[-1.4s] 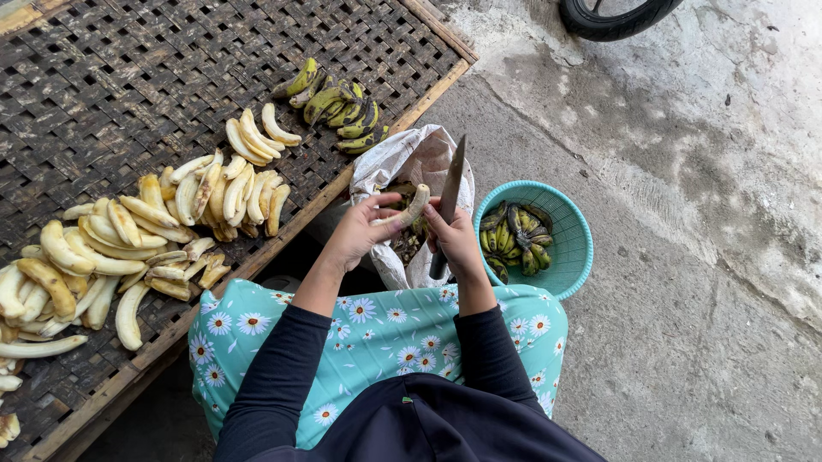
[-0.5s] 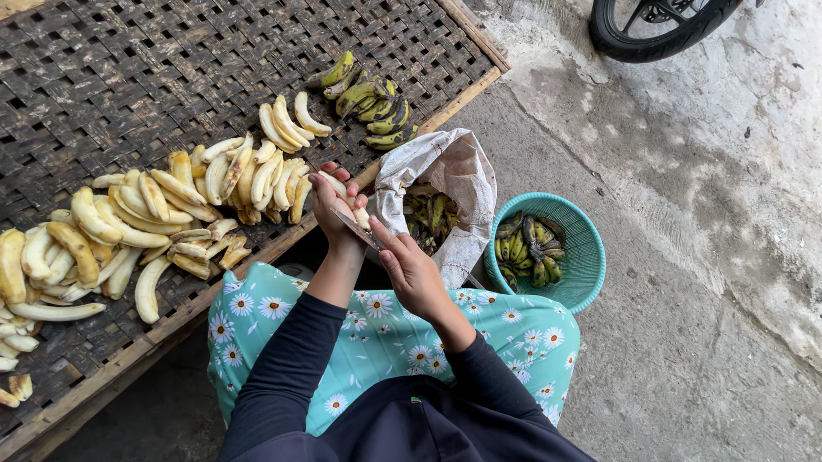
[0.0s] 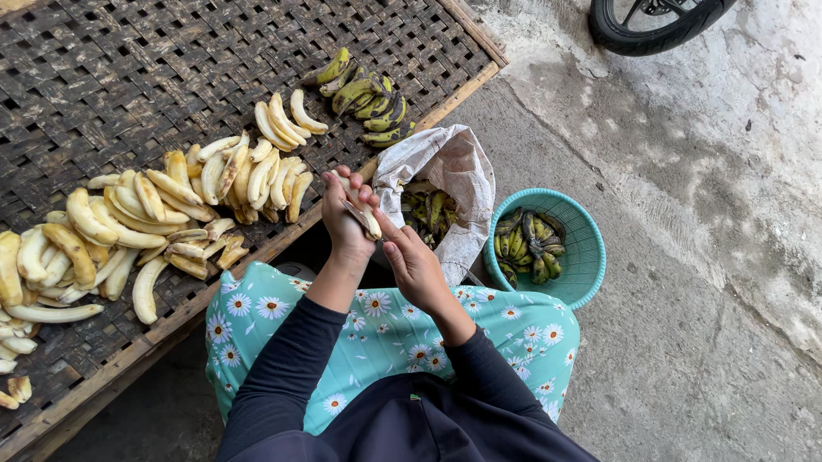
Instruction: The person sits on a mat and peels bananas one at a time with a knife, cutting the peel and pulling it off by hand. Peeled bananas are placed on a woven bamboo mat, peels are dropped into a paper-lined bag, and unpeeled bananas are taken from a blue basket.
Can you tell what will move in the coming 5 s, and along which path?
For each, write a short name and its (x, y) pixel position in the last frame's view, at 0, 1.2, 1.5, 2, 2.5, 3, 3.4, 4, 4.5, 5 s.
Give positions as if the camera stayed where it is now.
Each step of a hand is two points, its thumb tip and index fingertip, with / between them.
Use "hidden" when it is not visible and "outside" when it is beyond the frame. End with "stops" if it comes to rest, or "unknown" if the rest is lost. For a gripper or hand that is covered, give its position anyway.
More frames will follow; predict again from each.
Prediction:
kitchen knife: (363, 223) hidden hidden (477, 189) (484, 202) (472, 187) (437, 195) (438, 194) (453, 199) (449, 186)
peeled banana: (358, 207) (387, 215) (387, 210) (276, 114) (301, 115) stops
small yellow-green banana: (330, 68) (330, 68) (330, 68) (330, 68) (339, 62) (403, 102) (426, 183) (420, 192) (399, 176) (392, 178)
left hand: (324, 173)/(344, 174) (365, 185)/(384, 171) (386, 182)/(390, 163) (305, 110)/(280, 87) (344, 80)/(324, 63) (405, 114)/(418, 100) (423, 197)/(434, 178) (421, 212)/(430, 193) (387, 183)/(396, 165) (377, 176)/(387, 165)
right hand: (386, 244)/(378, 210) (397, 228)/(391, 199) (408, 223)/(413, 187) (475, 214)/(502, 180) (478, 217)/(502, 194) (468, 210)/(479, 179) (448, 222)/(457, 184) (444, 212)/(447, 198) (462, 197)/(441, 204) (448, 193)/(446, 195)

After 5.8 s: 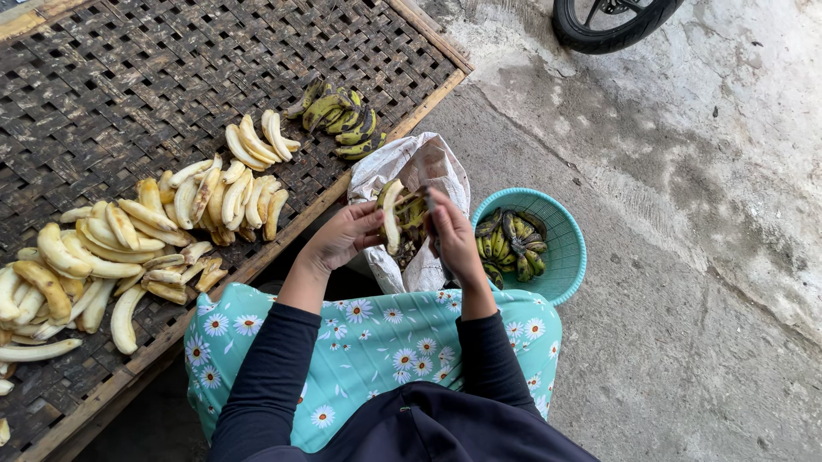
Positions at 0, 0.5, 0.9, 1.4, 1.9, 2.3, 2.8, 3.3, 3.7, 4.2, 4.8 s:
kitchen knife: (430, 212) (429, 199) (440, 194) (414, 220) (413, 218) (430, 218) (429, 197) (426, 201) (444, 204) (432, 197) (487, 183)
small yellow-green banana: (389, 214) (386, 212) (411, 221) (387, 213) (383, 208) (393, 225) (388, 227) (402, 228) (383, 207) (381, 208) (390, 212)
left hand: (380, 212)/(396, 204) (390, 213)/(390, 198) (411, 232)/(409, 218) (377, 202)/(384, 201) (371, 199)/(376, 196) (382, 208)/(397, 210) (395, 217)/(401, 211) (415, 232)/(398, 214) (382, 203)/(388, 200) (373, 200)/(369, 188) (381, 206)/(403, 198)
right hand: (440, 211)/(428, 195) (421, 208)/(422, 199) (421, 214)/(417, 210) (410, 236)/(407, 226) (408, 238)/(404, 221) (423, 225)/(420, 218) (416, 217)/(417, 198) (414, 221)/(411, 223) (424, 212)/(421, 212) (410, 226)/(413, 210) (460, 201)/(465, 188)

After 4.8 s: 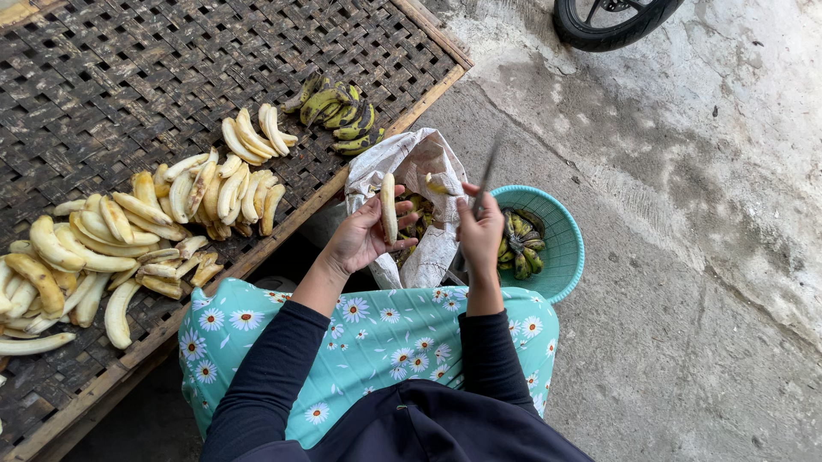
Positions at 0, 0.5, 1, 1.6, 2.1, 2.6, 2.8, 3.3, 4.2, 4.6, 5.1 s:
kitchen knife: (485, 180) (417, 205) (425, 200) (380, 218) (337, 235) (344, 235) (350, 237) (378, 221) (422, 197) (442, 193) (437, 199)
small yellow-green banana: (388, 208) (379, 210) (374, 216) (334, 210) (314, 207) (317, 208) (331, 214) (350, 223) (320, 180) (259, 110) (257, 123)
left hand: (379, 201)/(401, 194) (372, 195)/(377, 183) (363, 189)/(383, 189) (309, 182)/(332, 178) (280, 182)/(306, 176) (284, 184)/(309, 179) (299, 184)/(323, 183) (332, 192)/(348, 195) (333, 156)/(321, 149) (282, 92)/(269, 78) (305, 108)/(311, 85)
right hand: (458, 198)/(464, 184) (393, 231)/(390, 221) (402, 215)/(409, 199) (395, 227)/(387, 204) (363, 254)/(349, 229) (365, 252)/(354, 226) (368, 251)/(358, 222) (372, 244)/(364, 217) (424, 216)/(441, 179) (447, 219)/(467, 188) (439, 222)/(457, 196)

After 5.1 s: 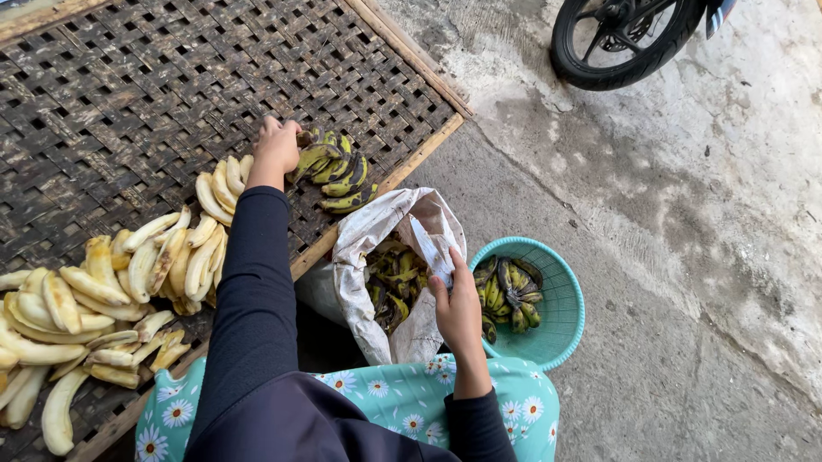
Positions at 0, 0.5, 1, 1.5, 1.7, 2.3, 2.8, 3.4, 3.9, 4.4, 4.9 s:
kitchen knife: (432, 254) (443, 245) (401, 262) (423, 248) (425, 257) (416, 255) (406, 280) (433, 268) (454, 258) (418, 271) (405, 285)
small dark-mottled banana: (303, 136) (362, 192) (392, 275) (396, 274) (396, 287) (331, 247) (372, 260) (403, 307) (404, 286) (378, 277) (384, 291)
left hand: (292, 148)/(299, 123) (376, 188)/(375, 179) (393, 270)/(393, 251) (398, 279)/(406, 264) (391, 277)/(400, 268) (337, 237)/(320, 220) (376, 256)/(376, 244) (381, 313)/(408, 288) (381, 270)/(388, 262) (364, 249)/(377, 249) (383, 262)/(396, 248)
right hand: (434, 279)/(454, 251) (439, 272)/(449, 238) (408, 292)/(422, 257) (427, 273)/(415, 271) (440, 261)/(415, 275) (421, 259)/(424, 267) (402, 285)/(406, 277) (457, 254)/(457, 250) (435, 268)/(431, 279) (388, 297)/(390, 280) (395, 284)/(398, 278)

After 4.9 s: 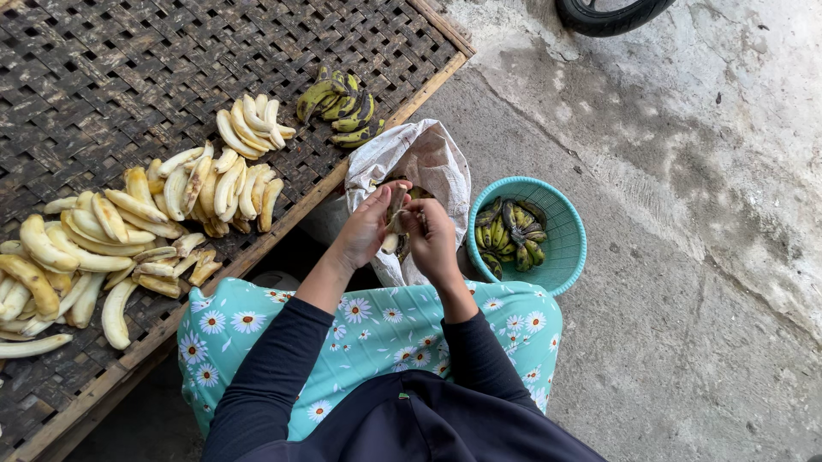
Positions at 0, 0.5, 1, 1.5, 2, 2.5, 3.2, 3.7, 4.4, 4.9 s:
kitchen knife: (414, 216) (496, 192) (418, 211) (342, 229) (344, 223) hidden hidden (428, 179) (452, 183) (460, 180)
small dark-mottled banana: (394, 217) (398, 236) (340, 209) (326, 209) (333, 206) (349, 210) (363, 216) (329, 173) (250, 120) (250, 120)
small green banana: (312, 98) (312, 98) (312, 98) (312, 98) (312, 98) (312, 98) (312, 98) (312, 98) (334, 87) (400, 180)
left hand: (392, 197)/(404, 186) (407, 234)/(408, 205) (313, 173)/(326, 166) (298, 182)/(307, 173) (297, 177)/(311, 172) (322, 179)/(336, 178) (342, 186)/(367, 173) (349, 163)/(344, 152) (327, 85)/(323, 73) (399, 155)/(383, 151)
right hand: (404, 214)/(407, 209) (462, 196)/(461, 192) (398, 225)/(393, 199) (364, 247)/(349, 219) (365, 244)/(355, 213) (372, 237)/(364, 208) (375, 230)/(370, 198) (434, 206)/(447, 171) (453, 207)/(475, 180) (425, 205)/(471, 173)

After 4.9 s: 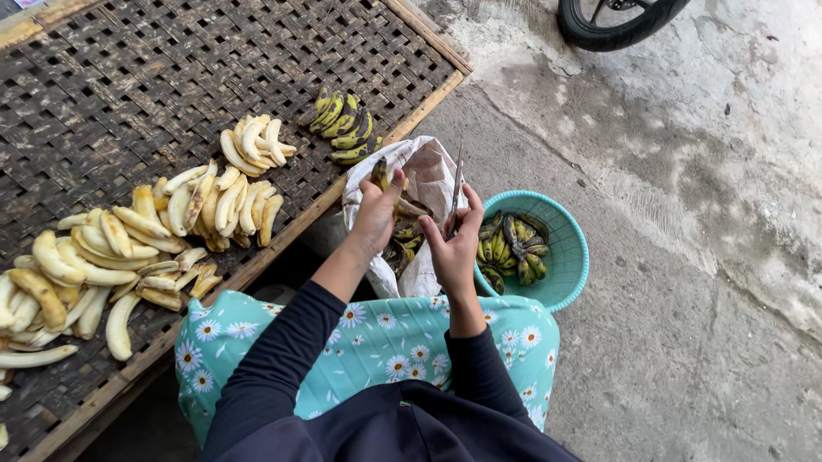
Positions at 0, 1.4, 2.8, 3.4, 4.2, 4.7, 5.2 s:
kitchen knife: (456, 195) (390, 207) (423, 225) (413, 205) (457, 195) (432, 204) (419, 204)
small green banana: (396, 195) (395, 211) (322, 186) (373, 205) (404, 242) (392, 216) (396, 229)
left hand: (396, 171)/(383, 166) (396, 221)/(394, 184) (325, 187)/(305, 172) (380, 203)/(385, 194) (402, 238)/(418, 234) (383, 206)/(399, 200) (384, 216)/(412, 207)
right hand: (422, 219)/(467, 188) (398, 229)/(410, 196) (436, 205)/(414, 227) (396, 228)/(400, 212) (456, 210)/(455, 206) (415, 220)/(408, 213) (411, 220)/(410, 224)

